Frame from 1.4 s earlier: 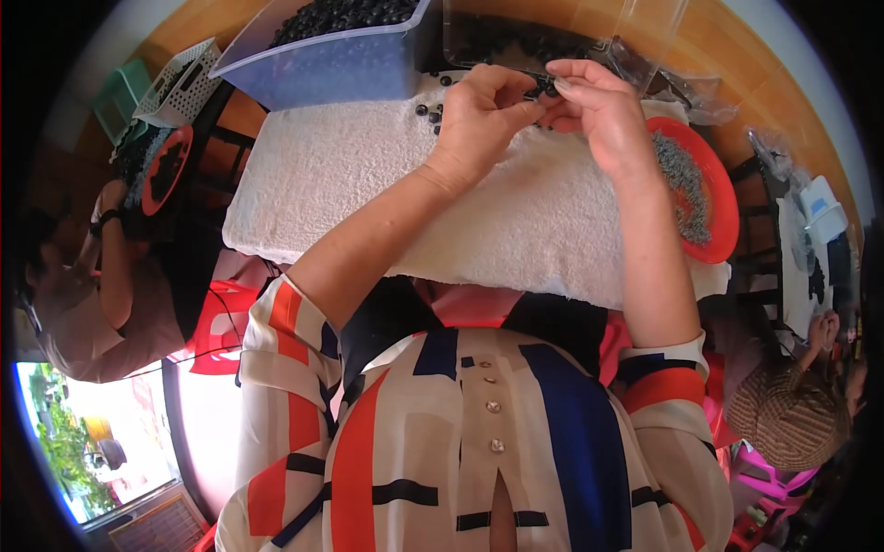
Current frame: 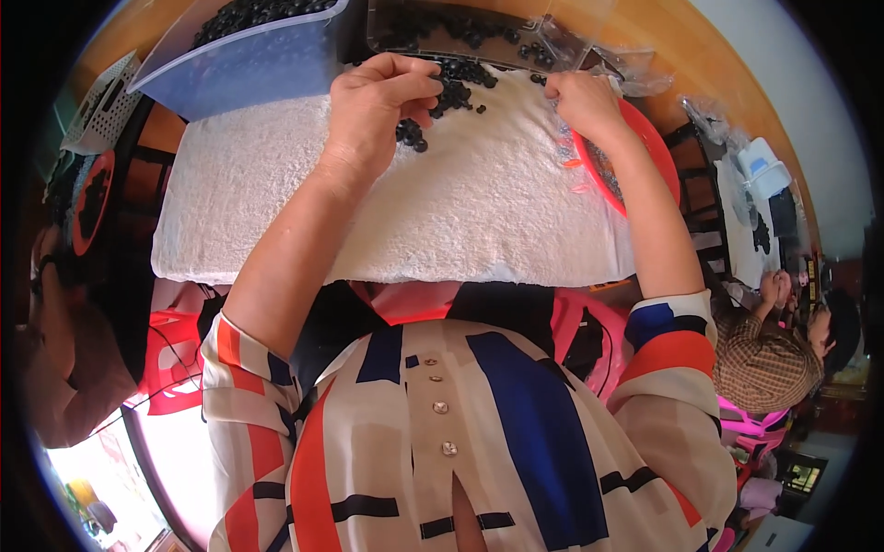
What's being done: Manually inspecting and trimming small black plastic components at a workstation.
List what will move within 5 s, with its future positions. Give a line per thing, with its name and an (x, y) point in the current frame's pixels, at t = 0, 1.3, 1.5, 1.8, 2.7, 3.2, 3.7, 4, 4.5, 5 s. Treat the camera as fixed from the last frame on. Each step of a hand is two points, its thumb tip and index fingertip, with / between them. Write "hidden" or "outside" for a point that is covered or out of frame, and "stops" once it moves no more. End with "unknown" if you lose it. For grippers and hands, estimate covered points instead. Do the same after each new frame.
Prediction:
round black plastic cap: (438, 73) (432, 73) (436, 73) (438, 76) (436, 76) (453, 82) (453, 81) (454, 77) (419, 58) (430, 68)
left hand: (432, 82)/(434, 75) (427, 76)/(432, 66) (428, 79)/(431, 69) (429, 81)/(432, 71) (428, 80)/(434, 71) (440, 82)/(447, 78) (436, 82)/(445, 78) (431, 78)/(447, 76) (406, 59)/(419, 58) (412, 69)/(425, 66)
right hand: (562, 97)/(550, 93) (537, 94)/(533, 89) (537, 103)/(532, 97) (533, 103)/(529, 94) (501, 122)/(493, 116) (474, 81)/(465, 72) (471, 76)/(456, 65) (475, 75)/(462, 59) (514, 84)/(500, 76) (490, 110)/(487, 100)

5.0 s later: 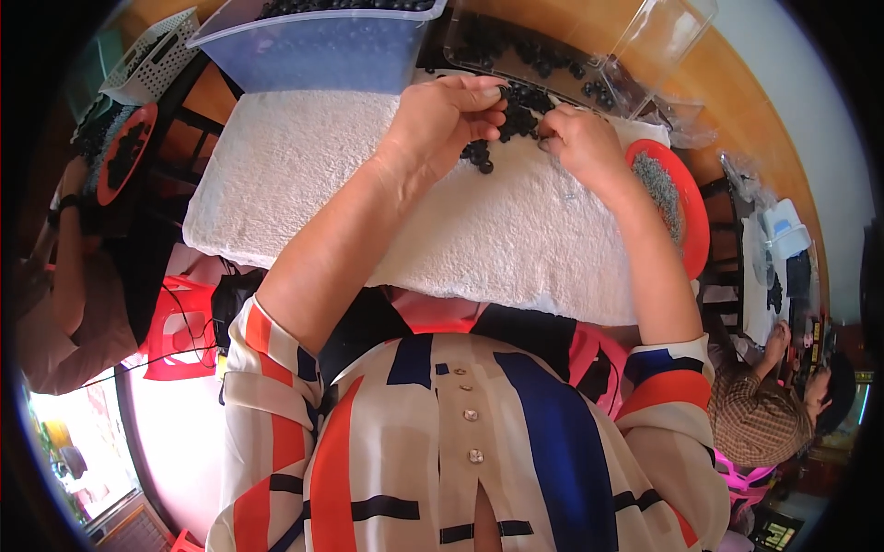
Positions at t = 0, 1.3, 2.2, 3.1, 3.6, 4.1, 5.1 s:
round black plastic cap: (504, 91) (518, 93) (523, 102) outside hidden hidden hidden
round black plastic cap: hidden hidden hidden hidden hidden (468, 80) (544, 111)
tiny black plastic insert: (540, 137) (519, 88) hidden hidden hidden hidden hidden
left hand: (488, 89)/(499, 88) (508, 93)/(508, 89) (502, 96)/(512, 99) (488, 77)/(500, 101) (569, 253)/(546, 247) (565, 252)/(546, 249) (527, 111)/(529, 98)
right hand: (548, 141)/(546, 131) (531, 88)/(531, 82) (520, 113)/(529, 95) outside (517, 96)/(509, 89) (479, 81)/(471, 76) (557, 112)/(539, 109)

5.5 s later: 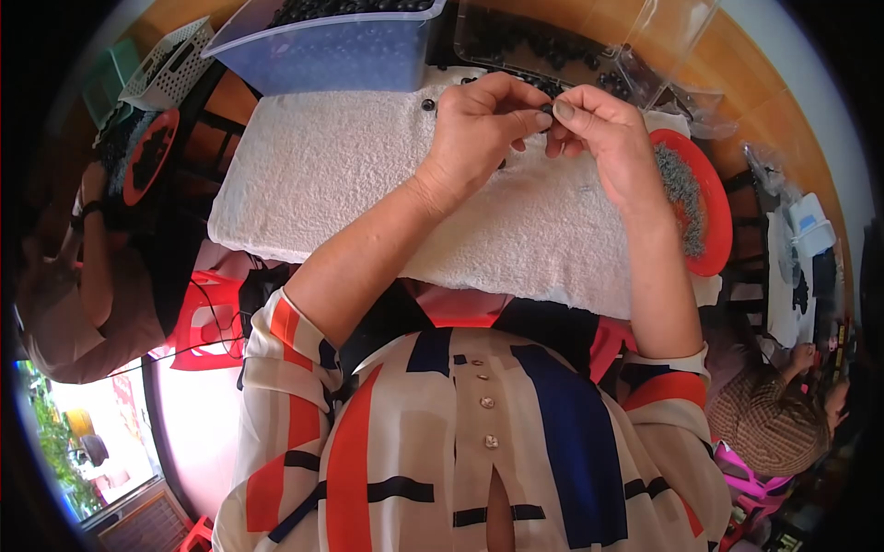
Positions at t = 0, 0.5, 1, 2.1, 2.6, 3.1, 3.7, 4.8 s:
round black plastic cap: (548, 110) (534, 103) (541, 110) (537, 110) (555, 117) (597, 231) (589, 244) (529, 88)
left hand: (542, 116)/(541, 103) (531, 109)/(531, 100) (530, 107)/(537, 101) (529, 105)/(532, 103) (547, 119)/(551, 121) (590, 227)/(593, 229) (586, 243)/(586, 244) (513, 83)/(530, 89)
right hand: (561, 106)/(550, 115) (591, 112)/(583, 111) (594, 184)/(587, 173) (552, 111)/(545, 95) (574, 104)/(563, 89) (500, 85)/(495, 79) (461, 97)/(466, 92) (579, 140)/(573, 132)

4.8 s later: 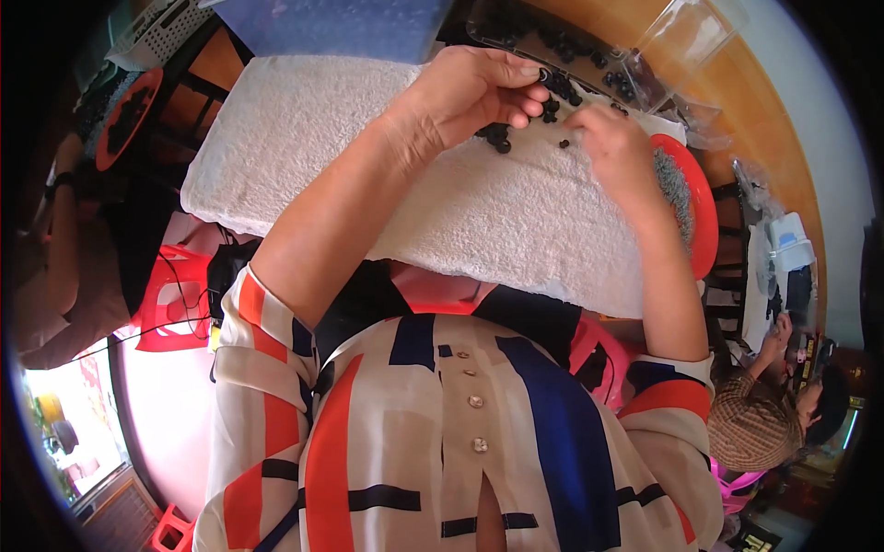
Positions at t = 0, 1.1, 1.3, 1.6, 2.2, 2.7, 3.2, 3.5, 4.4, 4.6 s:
right hand: (582, 133)/(577, 125) (581, 89)/(575, 80) (563, 77)/(556, 68) (560, 79)/(554, 66) (565, 77)/(564, 69) (567, 78)/(558, 67) (566, 77)/(558, 68) (566, 77)/(559, 66) (543, 91)/(560, 77) (546, 94)/(565, 84)

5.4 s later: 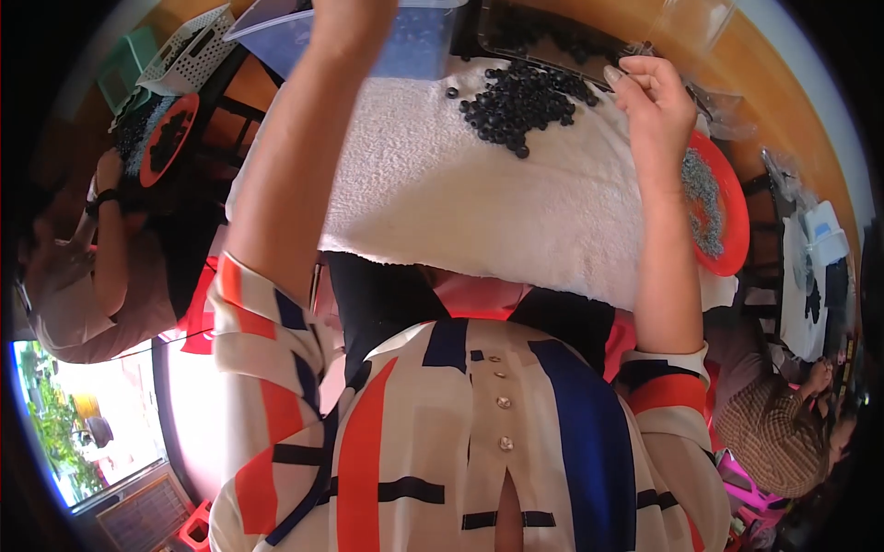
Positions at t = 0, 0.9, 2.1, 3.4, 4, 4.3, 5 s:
round black plastic cap: (522, 152) (525, 152) (551, 97) (543, 95) (547, 98) stops
left hand: outside (503, 160)/(507, 152) (545, 90)/(545, 84) (538, 97)/(541, 84) (544, 102)/(545, 85) (537, 98)/(537, 83) (535, 88)/(533, 76)
right hand: (617, 76)/(622, 66) (593, 106)/(584, 93) (581, 100)/(572, 86) (567, 104)/(560, 78) (576, 106)/(567, 83) (580, 101)/(575, 81) (562, 105)/(554, 84)

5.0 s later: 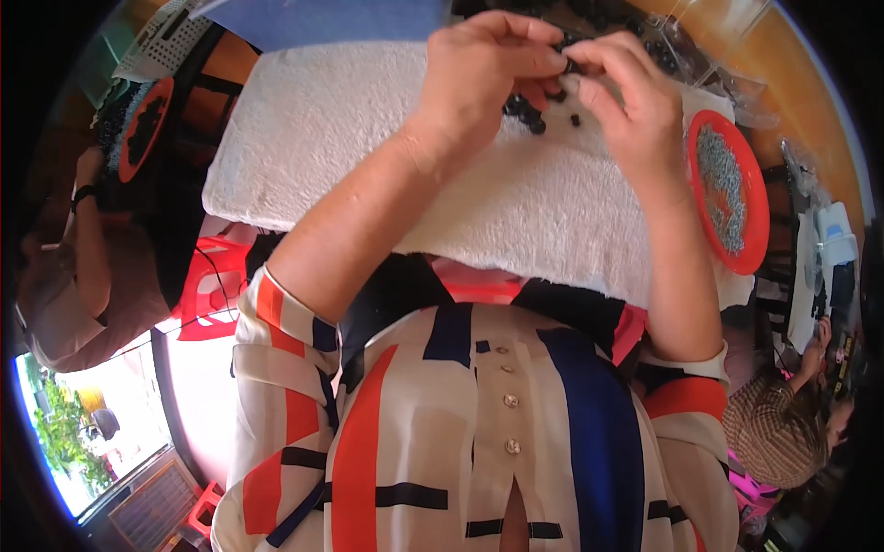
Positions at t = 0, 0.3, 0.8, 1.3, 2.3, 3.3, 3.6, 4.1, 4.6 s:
round black plastic cap: (569, 63) (575, 64) (559, 46) (558, 52) (565, 60) (572, 60) (568, 63) (557, 71) (513, 54)
left hand: (555, 58)/(551, 44) (563, 61)/(567, 67) (540, 40)/(549, 44) (541, 48)/(551, 50) (556, 57)/(558, 56) (556, 55)/(566, 59) (554, 57)/(563, 61) (542, 61)/(552, 60) (509, 54)/(524, 52)
right hand: (586, 79)/(578, 55) (589, 76)/(579, 54) (630, 107)/(625, 96) (621, 128)/(613, 117) (586, 59)/(577, 46) (597, 108)/(592, 100) (589, 119)/(586, 111) (580, 130)/(576, 123) (544, 125)/(548, 120)

